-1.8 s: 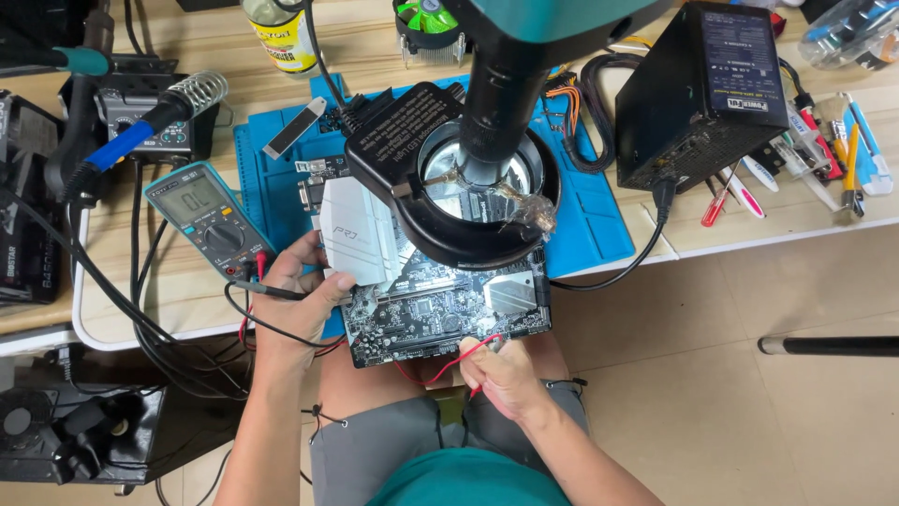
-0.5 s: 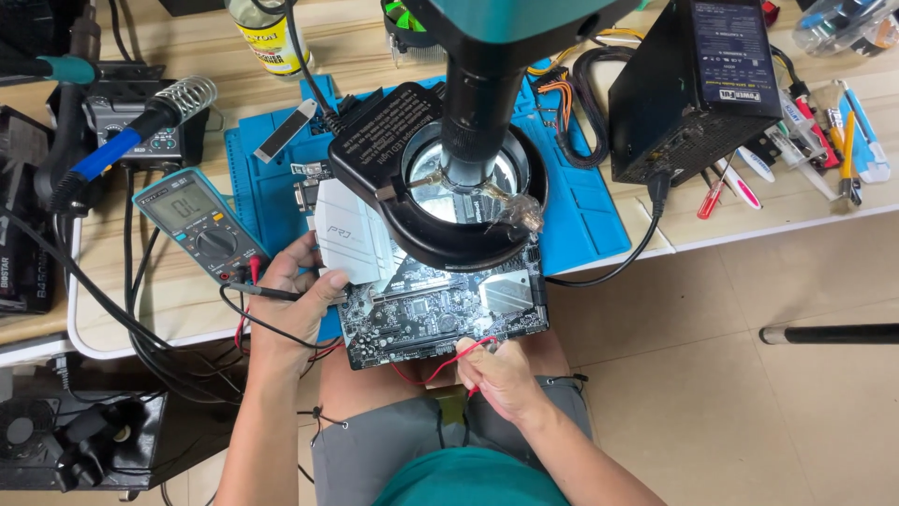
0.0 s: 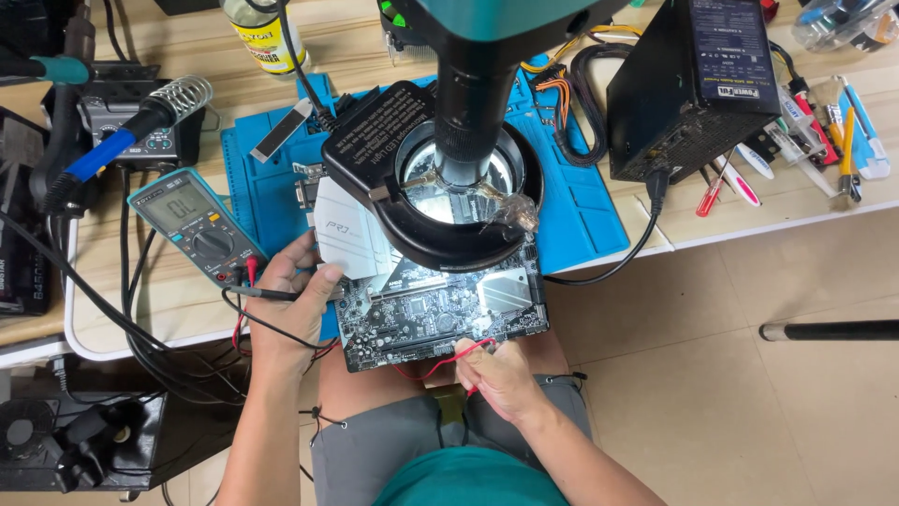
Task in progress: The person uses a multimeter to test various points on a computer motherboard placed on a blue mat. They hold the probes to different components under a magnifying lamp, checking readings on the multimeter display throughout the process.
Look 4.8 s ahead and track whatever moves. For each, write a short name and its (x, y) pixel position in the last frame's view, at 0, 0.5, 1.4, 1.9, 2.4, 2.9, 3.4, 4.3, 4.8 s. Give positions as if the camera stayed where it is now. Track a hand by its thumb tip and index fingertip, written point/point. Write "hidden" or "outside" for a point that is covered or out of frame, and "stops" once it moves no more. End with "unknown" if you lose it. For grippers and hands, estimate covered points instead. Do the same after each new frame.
black multimeter probe: (275, 295) (269, 318) (274, 322) (285, 314) (285, 290) (276, 287) (282, 287) (285, 290) (290, 289)
red multimeter probe: (479, 379) (480, 382) (501, 369) (502, 375) (494, 364) (489, 375) (482, 389) (477, 373) (478, 374)
left hand: (333, 267)/(312, 233) (308, 267)/(303, 251) (300, 279)/(272, 256) (302, 301)/(311, 274) (315, 274)/(308, 256) (289, 281)/(310, 272) (302, 276)/(322, 273) stops
right hand: (459, 344)/(479, 383) (463, 349)/(481, 382) (517, 348)/(509, 368) (501, 344)/(489, 358) (502, 349)/(486, 360) (476, 374)/(461, 362) (484, 370)/(455, 365) (469, 374)/(455, 366) (461, 379)/(459, 361)

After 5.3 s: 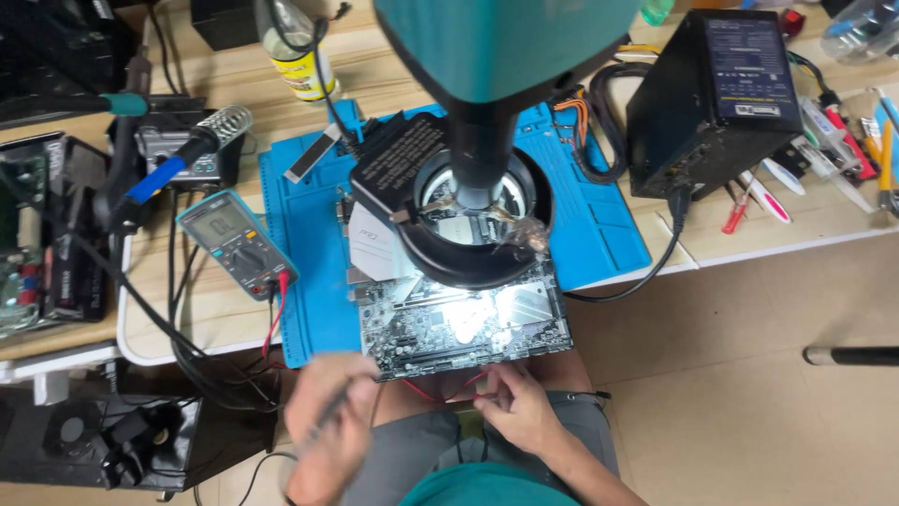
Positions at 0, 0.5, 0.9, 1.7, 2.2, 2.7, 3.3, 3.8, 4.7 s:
slim gray metal heatsink strip: hidden hidden hidden hidden hidden hidden (374, 245) (442, 308) (446, 367)
left hand: (363, 381)/(378, 375) (428, 441)/(455, 404) (414, 403)/(427, 392) (371, 146)/(365, 139) (385, 153)/(376, 142) (378, 145)/(367, 146) (386, 249)/(392, 232) (455, 348)/(428, 267) (436, 383)/(461, 350)
right hand: (478, 398)/(482, 379) (516, 393)/(505, 386) (526, 414)/(517, 403) (522, 409)/(513, 402) (519, 409)/(512, 402) (521, 408)/(512, 402) (518, 409)/(511, 405) (512, 439)/(501, 434) (461, 383)/(459, 366)

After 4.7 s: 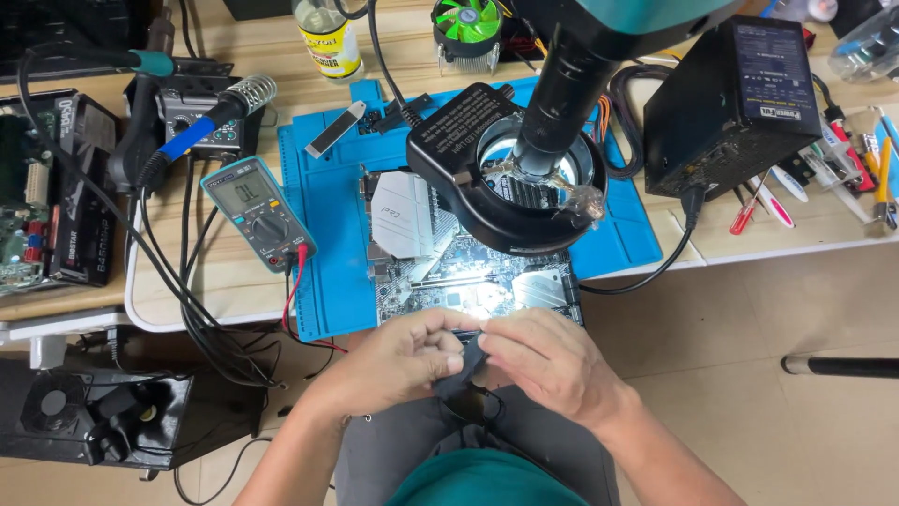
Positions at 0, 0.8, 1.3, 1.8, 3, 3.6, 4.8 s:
slim gray metal heatsink strip: (468, 342) (454, 283) (460, 282) (452, 284) (461, 286) stops
left hand: (458, 356)/(481, 327) (427, 291)/(433, 278) (437, 293)/(441, 281) (432, 290)/(439, 273) (399, 289)/(371, 250) (389, 285)/(372, 269) (400, 285)/(380, 268)
right hand: (485, 356)/(486, 338) (478, 281)/(474, 276) (484, 278)/(476, 259) (498, 276)/(489, 263) (571, 320)/(554, 311) (569, 323)/(550, 307) (576, 328)/(557, 311)

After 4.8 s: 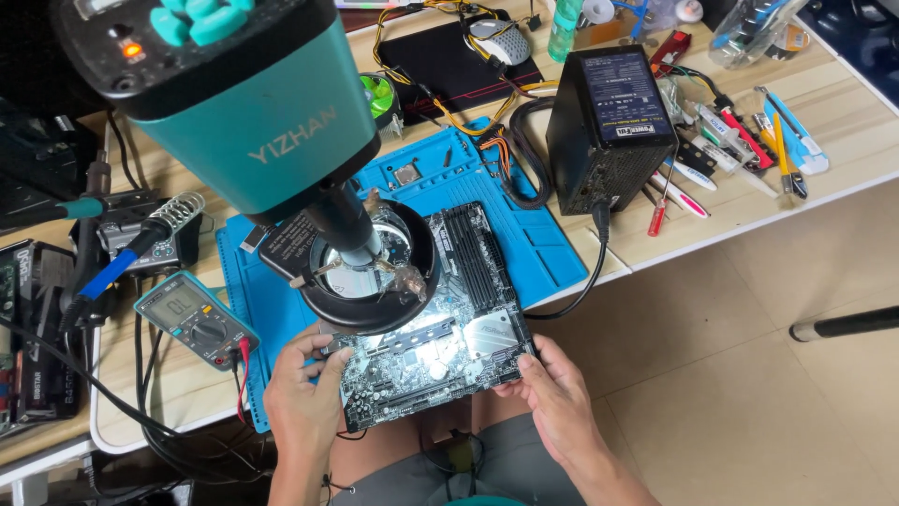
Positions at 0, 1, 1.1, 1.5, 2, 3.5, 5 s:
left hand: (346, 351)/(327, 338) (383, 368)/(376, 343) (387, 363)/(384, 340) (385, 358)/(388, 357) (397, 347)/(395, 335) (397, 339)/(402, 331) (396, 353)/(397, 329)
right hand: (522, 356)/(505, 342) (458, 353)/(454, 335) (443, 344)/(436, 328) (446, 332)/(439, 338) (446, 332)/(443, 328) (461, 311)/(442, 314) (455, 324)/(444, 319)

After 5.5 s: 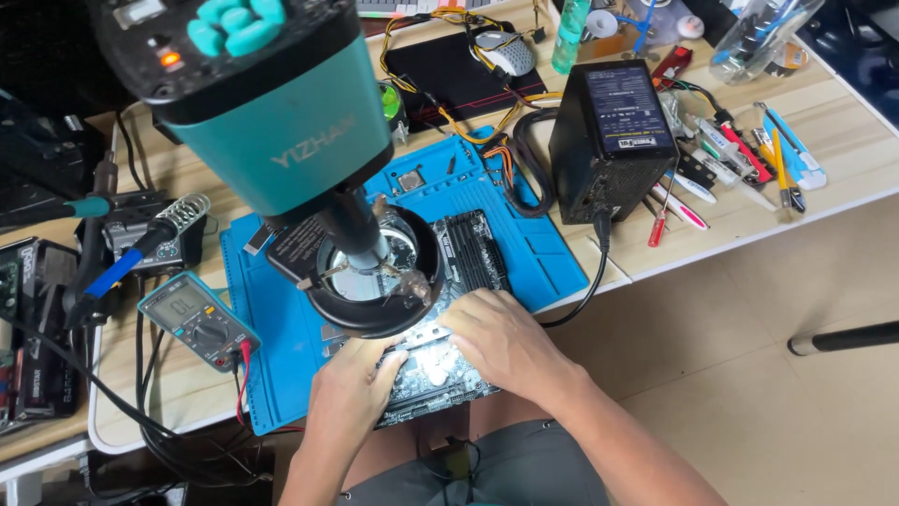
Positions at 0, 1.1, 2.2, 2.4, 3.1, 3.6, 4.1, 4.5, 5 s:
slim gray metal heatsink strip: (424, 336) (411, 350) (423, 351) (424, 346) (420, 347) (418, 348) (392, 351) (392, 363) (456, 429)
left hand: (399, 357)/(401, 338) (362, 355)/(326, 319) (397, 366)/(392, 354) (398, 368)/(394, 353) (395, 369)/(392, 352) (392, 366)/(394, 360) (359, 373)/(359, 354) (361, 391)/(358, 373) (408, 442)/(412, 418)
right hand: (459, 335)/(445, 329) (515, 375)/(501, 351) (508, 373)/(498, 346) (508, 371)/(498, 344) (509, 374)/(499, 344) (511, 372)/(498, 344) (515, 371)/(501, 346) (505, 455)/(488, 460) (485, 445)/(474, 440)

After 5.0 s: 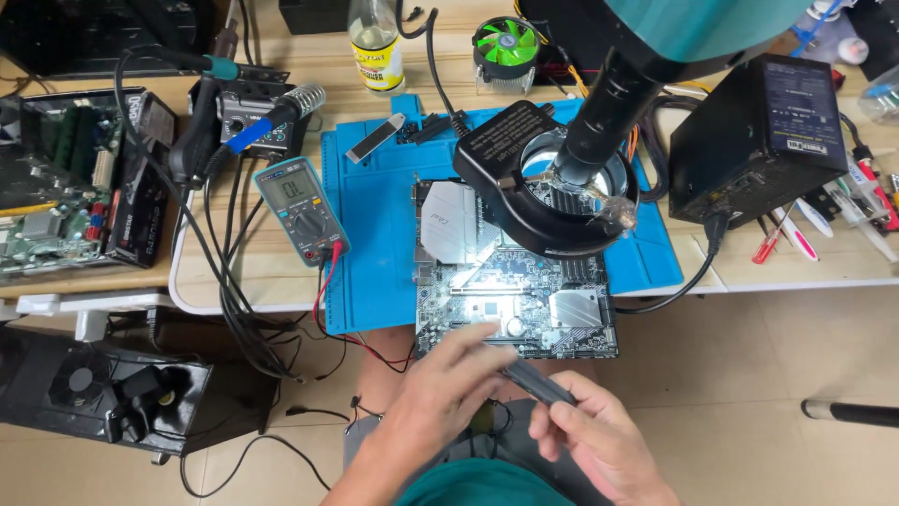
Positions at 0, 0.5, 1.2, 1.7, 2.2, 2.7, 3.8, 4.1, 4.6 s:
slim gray metal heatsink strip: (531, 379) (483, 348) (512, 292) (511, 298) (507, 293) (500, 297) stops
left hand: (496, 376)/(507, 355) (472, 354)/(483, 335) (484, 295)/(490, 296) (494, 312)/(491, 295) (483, 310)/(487, 289) (462, 309)/(458, 283) (393, 369)/(392, 365) (408, 200)/(411, 204) (400, 153)/(418, 136)
right hand: (551, 403)/(534, 397) (508, 415)/(499, 380) (544, 392)/(529, 386) (526, 302)/(521, 281) (533, 307)/(528, 286) (603, 335)/(606, 314) (536, 387)/(564, 362) (543, 387)/(570, 354) (541, 382)/(578, 350)

